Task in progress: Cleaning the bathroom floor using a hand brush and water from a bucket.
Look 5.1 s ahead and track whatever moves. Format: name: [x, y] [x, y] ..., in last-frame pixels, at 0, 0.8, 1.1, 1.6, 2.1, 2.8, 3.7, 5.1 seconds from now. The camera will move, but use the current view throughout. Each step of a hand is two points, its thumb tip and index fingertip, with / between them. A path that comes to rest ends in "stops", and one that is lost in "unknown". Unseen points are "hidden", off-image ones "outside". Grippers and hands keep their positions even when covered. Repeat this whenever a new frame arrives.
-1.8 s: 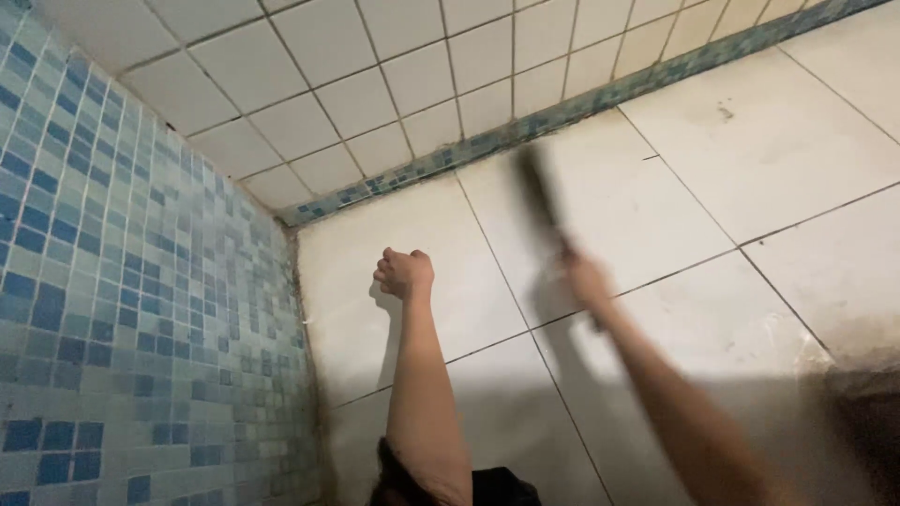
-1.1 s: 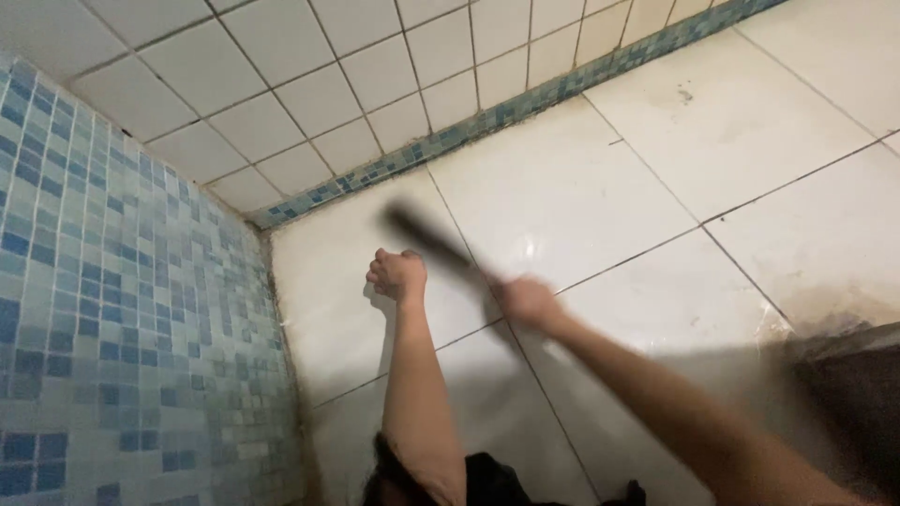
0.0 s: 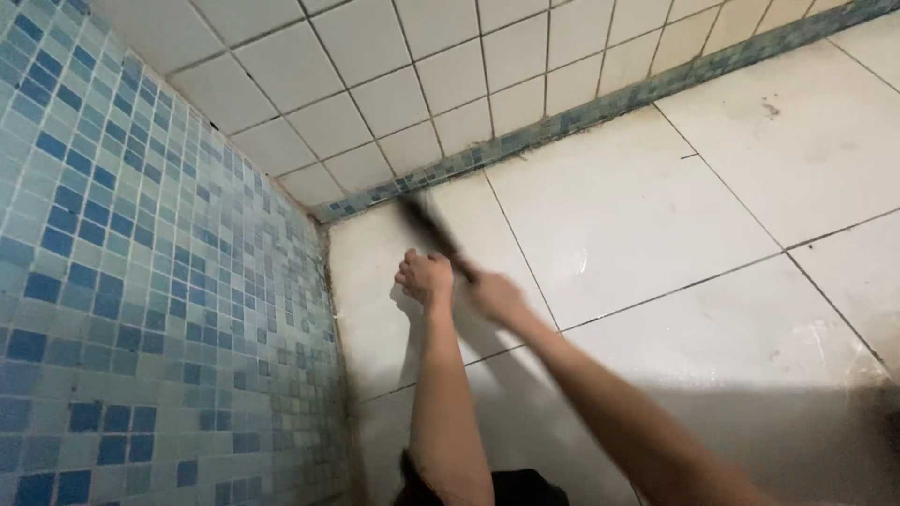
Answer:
dark stick-bristle hand broom: [449, 250] [608, 205] [506, 257] [488, 285] [459, 248] [461, 274] [418, 242] [429, 254]
left hand: [429, 250]/[409, 249] [491, 244]/[472, 239] [467, 245]/[448, 239] [460, 234]/[444, 227] [431, 244]/[412, 239] [433, 257]/[413, 254] [426, 254]/[406, 253] [394, 263]/[373, 262]
right hand: [465, 278]/[462, 257] [625, 241]/[618, 227] [532, 288]/[524, 260] [518, 298]/[508, 279] [490, 280]/[490, 268] [496, 277]/[463, 272] [444, 262]/[440, 252] [428, 287]/[426, 260]

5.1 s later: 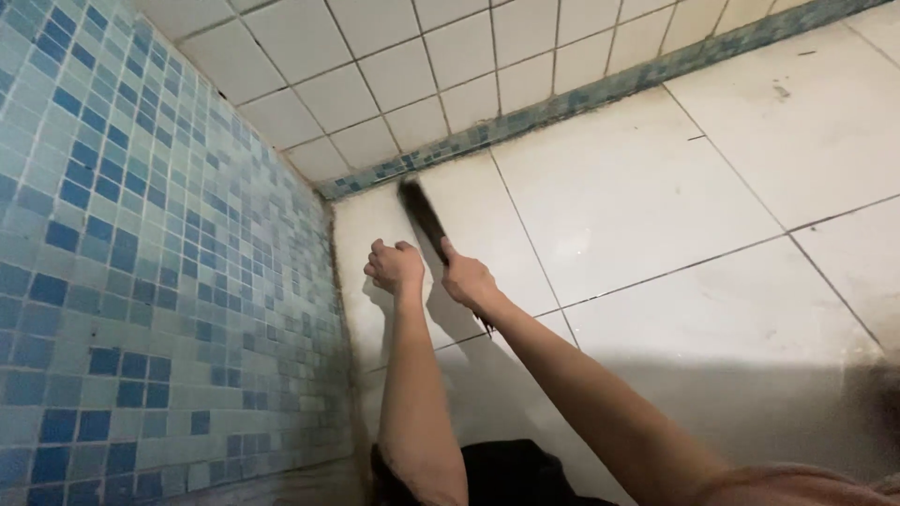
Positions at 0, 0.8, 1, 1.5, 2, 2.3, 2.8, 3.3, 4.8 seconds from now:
dark stick-bristle hand broom: [436, 239] [594, 210] [461, 274] [513, 235] [619, 201] [463, 269] [653, 214] [750, 230] [775, 173]
left hand: [401, 247]/[380, 245] [480, 227]/[461, 222] [482, 223]/[464, 217] [484, 224]/[464, 220] [485, 231]/[466, 228] [493, 228]/[472, 226] [582, 232]/[562, 225] [667, 212]/[645, 205] [636, 198]/[620, 185]
right hand: [435, 272]/[433, 244] [594, 247]/[602, 226] [515, 294]/[519, 294] [533, 270]/[536, 263] [600, 235]/[607, 233] [508, 298]/[508, 285] [677, 259]/[675, 231] [773, 288]/[768, 249] [784, 229]/[776, 195]

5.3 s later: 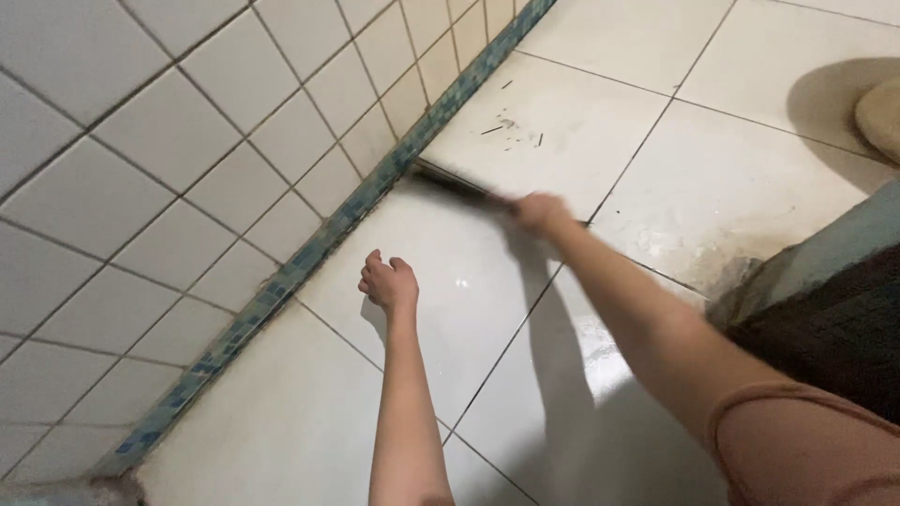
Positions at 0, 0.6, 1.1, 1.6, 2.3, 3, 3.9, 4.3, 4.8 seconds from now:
dark stick-bristle hand broom: [482, 194] [484, 217] [469, 257] [419, 285] [489, 196] [471, 203] [433, 247] [413, 277] [529, 174]
left hand: [395, 261]/[376, 256] [383, 266]/[363, 264] [379, 269]/[360, 268] [391, 259]/[372, 256] [400, 251]/[386, 249] [363, 276]/[351, 269] [385, 274]/[371, 272] [367, 273]/[354, 268] [345, 290]/[332, 285]
right hand: [511, 220]/[521, 217] [504, 253]/[498, 240] [521, 287]/[493, 256] [452, 290]/[423, 276] [518, 227]/[494, 201] [496, 231]/[495, 226] [480, 260]/[459, 237] [444, 291]/[441, 287] [537, 202]/[539, 187]

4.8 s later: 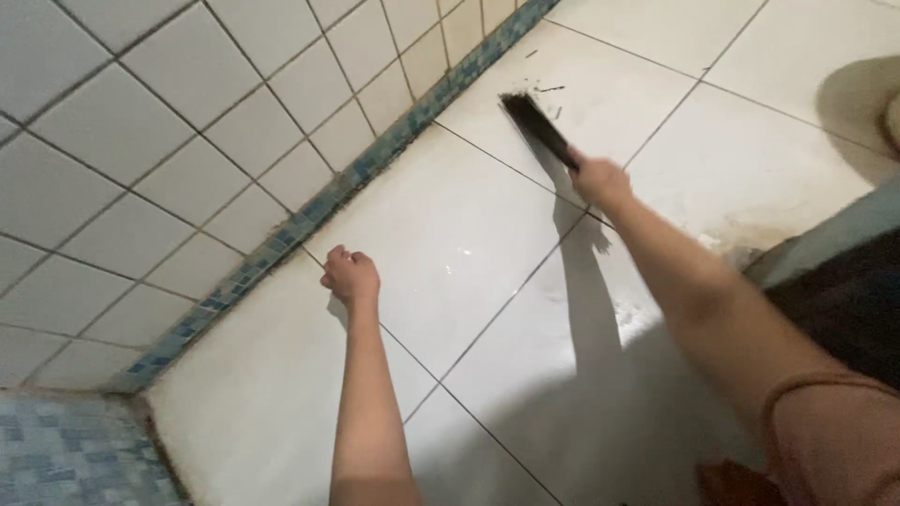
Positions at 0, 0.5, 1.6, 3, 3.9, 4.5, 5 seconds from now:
dark stick-bristle hand broom: [558, 148] [390, 306] [361, 353] [496, 276] [522, 130] [377, 130] [442, 17]
small pile of dirt and broken bristles: [539, 93] [518, 87] stops
left hand: [356, 255]/[343, 248] [332, 294]/[316, 289] [302, 344]/[288, 346] [311, 320]/[293, 316] [357, 229]/[344, 223] [285, 108]/[280, 100] outside
right hand: [564, 179]/[568, 162] [419, 327]/[409, 303] [407, 382]/[375, 345] [533, 308]/[539, 302] [548, 182]/[539, 163] [411, 159]/[404, 120] [428, 30]/[438, 60]

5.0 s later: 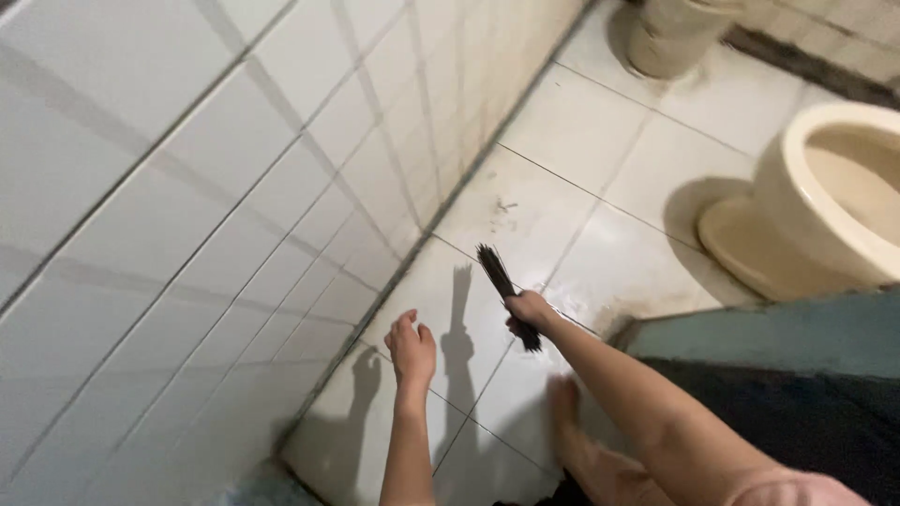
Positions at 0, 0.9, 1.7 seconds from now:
dark stick-bristle hand broom: [508, 294] [538, 222] [645, 120]
left hand: [420, 326]/[411, 313] [475, 178]/[473, 168] [627, 76]/[638, 53]
right hand: [504, 304]/[506, 311] [534, 219]/[529, 229] [649, 113]/[635, 118]

